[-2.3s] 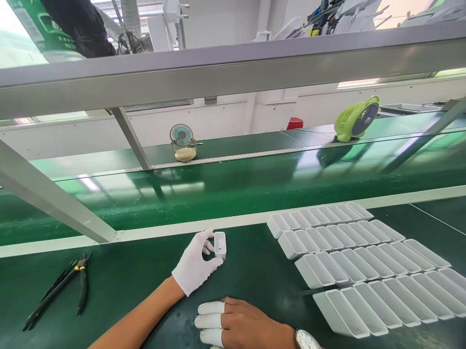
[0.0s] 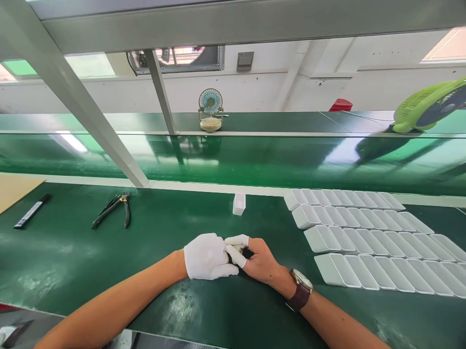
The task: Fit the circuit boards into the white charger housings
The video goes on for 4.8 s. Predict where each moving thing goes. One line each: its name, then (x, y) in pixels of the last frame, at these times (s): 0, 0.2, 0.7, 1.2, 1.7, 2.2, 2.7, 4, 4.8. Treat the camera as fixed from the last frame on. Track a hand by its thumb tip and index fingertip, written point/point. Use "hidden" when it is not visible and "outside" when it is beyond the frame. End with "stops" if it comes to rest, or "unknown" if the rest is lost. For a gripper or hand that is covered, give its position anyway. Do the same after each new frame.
left hand: (238, 267)/(221, 263) (238, 268)/(218, 265) (236, 268)/(209, 265) (231, 240)/(220, 247) (229, 237)/(224, 247) (181, 194)/(180, 193) (189, 207)/(200, 204) (220, 254)/(218, 258) (220, 257)/(226, 261)
right hand: (226, 247)/(222, 245) (229, 245)/(229, 250) (231, 238)/(232, 242) (232, 235)/(227, 239) (229, 237)/(223, 238) (230, 240)/(221, 238) (229, 248)/(220, 240) (230, 244)/(221, 235) (237, 236)/(235, 239)

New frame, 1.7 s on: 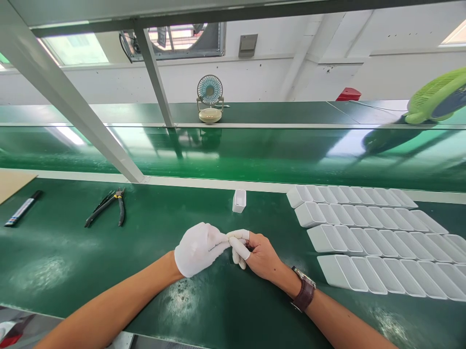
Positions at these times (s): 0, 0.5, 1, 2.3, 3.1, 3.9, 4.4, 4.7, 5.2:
left hand: (228, 237)/(222, 246) (177, 190)/(176, 190) (186, 204)/(197, 201) (218, 253)/(216, 257) (219, 256)/(225, 260) (222, 251)/(219, 257) (220, 251)/(227, 256) (220, 250)/(228, 257) (218, 234)/(228, 236)
right hand: (228, 237)/(221, 238) (229, 240)/(219, 237) (228, 249)/(218, 240) (228, 245)/(219, 235) (236, 236)/(234, 240) (234, 242)/(231, 242) (240, 237)/(239, 241) (240, 236)/(239, 240) (241, 231)/(236, 236)

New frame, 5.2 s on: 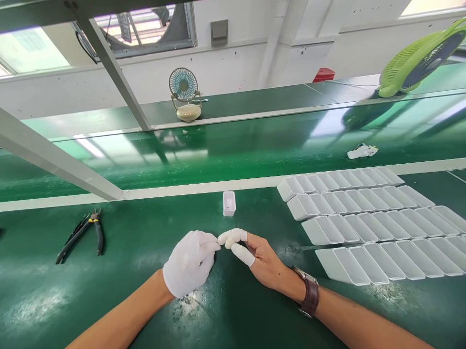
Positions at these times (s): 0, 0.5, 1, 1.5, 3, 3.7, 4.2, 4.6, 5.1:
white charger housing: (229, 204) (229, 204) (229, 204) (229, 204) (229, 204) (228, 203) (202, 216) (204, 219) (205, 219)
circuit board with wired white plug cap: (363, 151) (363, 151) (363, 151) (363, 151) (363, 151) (363, 151) (363, 151) (363, 151) (205, 170)
left hand: (209, 247)/(220, 248) (218, 246)/(218, 241) (215, 243)/(216, 242) (154, 202)/(156, 196) (220, 256)/(217, 257) (229, 215)/(221, 184) (207, 223)/(201, 197) (208, 229)/(203, 202) (209, 231)/(203, 202)
right hand: (231, 242)/(227, 248) (230, 243)/(218, 243) (227, 249)/(215, 244) (227, 249)/(215, 246) (220, 282)/(203, 263) (217, 295)/(207, 280) (223, 281)/(209, 273) (232, 200)/(233, 183) (215, 166)/(220, 158)

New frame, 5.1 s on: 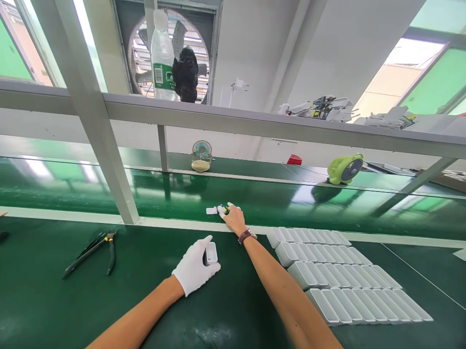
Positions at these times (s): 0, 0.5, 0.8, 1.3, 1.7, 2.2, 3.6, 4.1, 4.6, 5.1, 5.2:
white charger housing: (210, 253) (199, 243) (206, 255) (206, 269) (207, 272) (207, 277) (210, 277) (210, 277) (212, 280) (205, 275) (204, 273)
circuit board with wired white plug cap: (218, 210) (232, 284) (241, 286) (238, 269) (223, 265) (222, 260) (228, 256) (226, 258) (228, 262) (226, 259) (221, 260)
left hand: (214, 264)/(210, 237) (207, 250)/(197, 230) (212, 266)/(206, 237) (209, 282)/(209, 255) (210, 289)/(213, 251) (212, 288)/(214, 259) (215, 285)/(216, 261) (215, 285)/(217, 261) (217, 286)/(221, 264) (211, 284)/(213, 270) (212, 284)/(211, 270)
right hand: (221, 209)/(225, 204) (236, 275)/(227, 253) (234, 295)/(234, 266) (240, 274)/(233, 248) (233, 275)/(228, 253) (231, 286)/(223, 258) (230, 284)/(222, 260) (229, 285)/(222, 261) (225, 291)/(223, 263) (237, 275)/(223, 265) (236, 279)/(225, 266)

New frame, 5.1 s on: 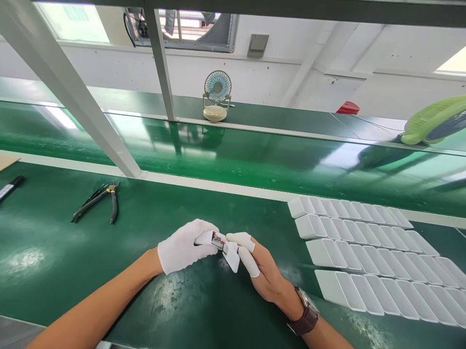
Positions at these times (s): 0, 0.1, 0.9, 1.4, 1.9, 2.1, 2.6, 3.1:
white charger housing: (206, 238) (206, 237) (214, 243) (215, 240) (218, 246) (218, 246) stops
circuit board with wired white plug cap: (226, 249) (219, 245) (213, 229) (222, 230) (210, 237) (210, 237) (212, 232) (205, 235)
left hand: (213, 247)/(216, 233) (213, 247)/(214, 233) (210, 237)/(216, 231) (197, 226)/(203, 196) (209, 237)/(213, 213) (205, 231)/(212, 212) (205, 237)/(208, 224) (192, 241)/(186, 252)
right hand: (243, 248)/(227, 235) (241, 252)/(228, 237) (222, 254)/(213, 238) (227, 248)/(215, 240) (223, 253)/(212, 239) (224, 252)/(212, 240) (220, 248)/(210, 239) (220, 250)/(213, 237)

